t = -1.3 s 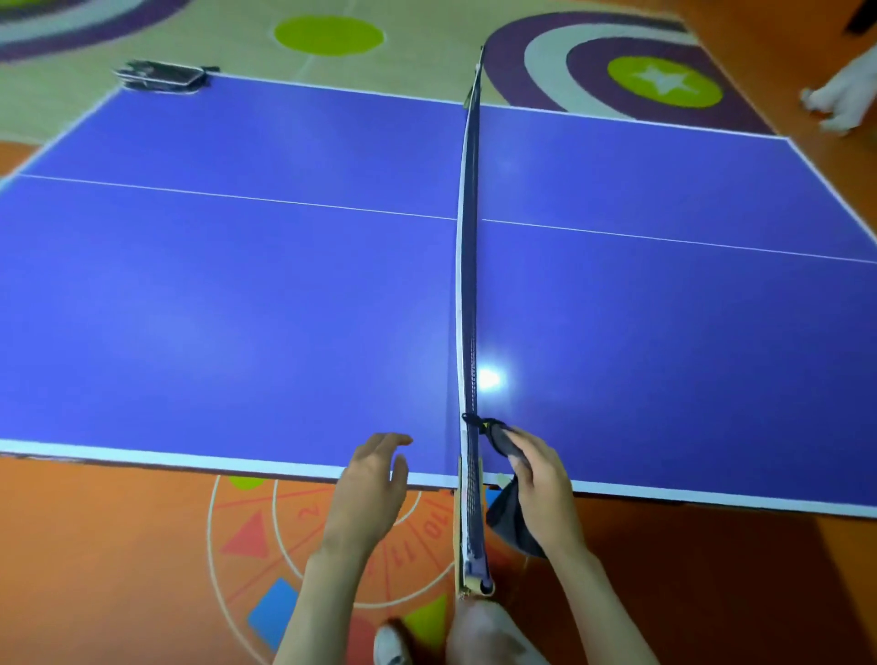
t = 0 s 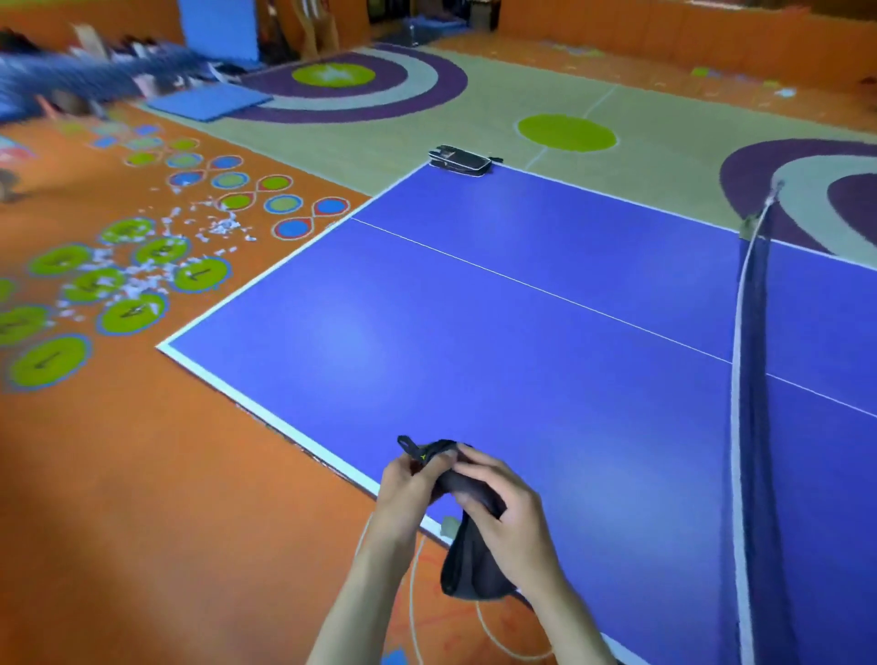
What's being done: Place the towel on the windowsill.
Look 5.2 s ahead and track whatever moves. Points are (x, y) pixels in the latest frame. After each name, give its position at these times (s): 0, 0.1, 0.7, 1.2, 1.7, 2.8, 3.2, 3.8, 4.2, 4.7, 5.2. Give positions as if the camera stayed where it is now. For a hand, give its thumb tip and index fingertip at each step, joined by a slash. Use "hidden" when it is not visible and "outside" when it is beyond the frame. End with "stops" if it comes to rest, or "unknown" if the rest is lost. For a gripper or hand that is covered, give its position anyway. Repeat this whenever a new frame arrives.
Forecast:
dark gray towel: (469, 528) (408, 512) (189, 425) (111, 404) (16, 396) outside outside outside outside outside outside
left hand: (453, 458)/(459, 460) (389, 452)/(398, 450) (122, 399)/(170, 401) (107, 397)/(89, 404) (3, 397)/(14, 394) outside outside outside outside outside outside
right hand: (462, 495)/(452, 461) (401, 488)/(389, 455) (171, 412)/(177, 401) (93, 383)/(110, 388) (21, 380)/(4, 386) outside outside outside outside outside outside

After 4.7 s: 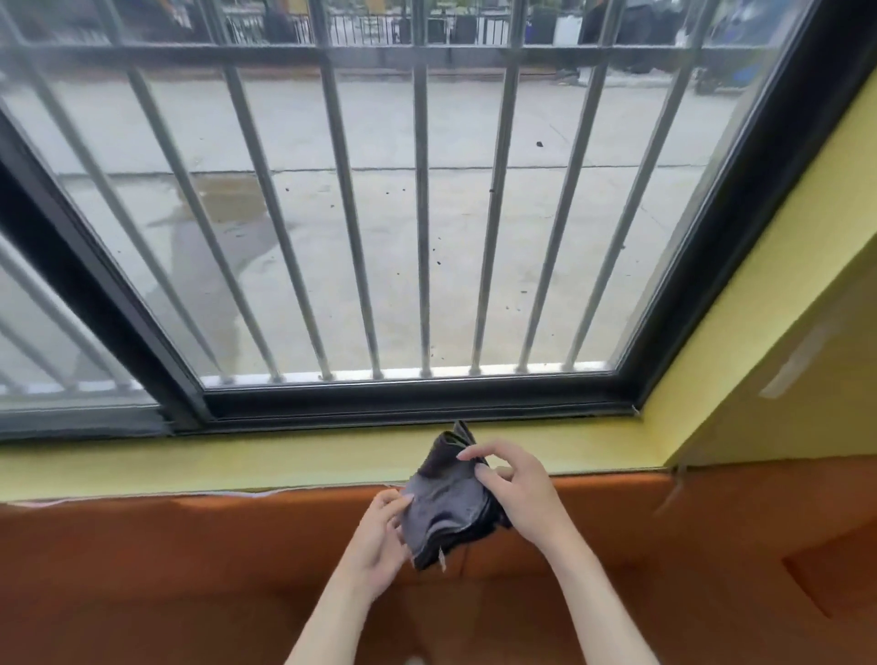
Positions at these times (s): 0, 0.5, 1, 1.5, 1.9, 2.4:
dark gray towel: (449, 500) (460, 471) (470, 460) (466, 450) stops
left hand: (418, 501)/(410, 504) (426, 467)/(428, 448) (440, 468)/(435, 437) (435, 455)/(429, 426) (430, 449)/(429, 427) (420, 494)/(447, 467)
right hand: (481, 464)/(463, 457) (507, 466)/(497, 444) (508, 456)/(500, 433) (503, 446)/(500, 423) (502, 445)/(500, 422) (513, 533)/(490, 485)

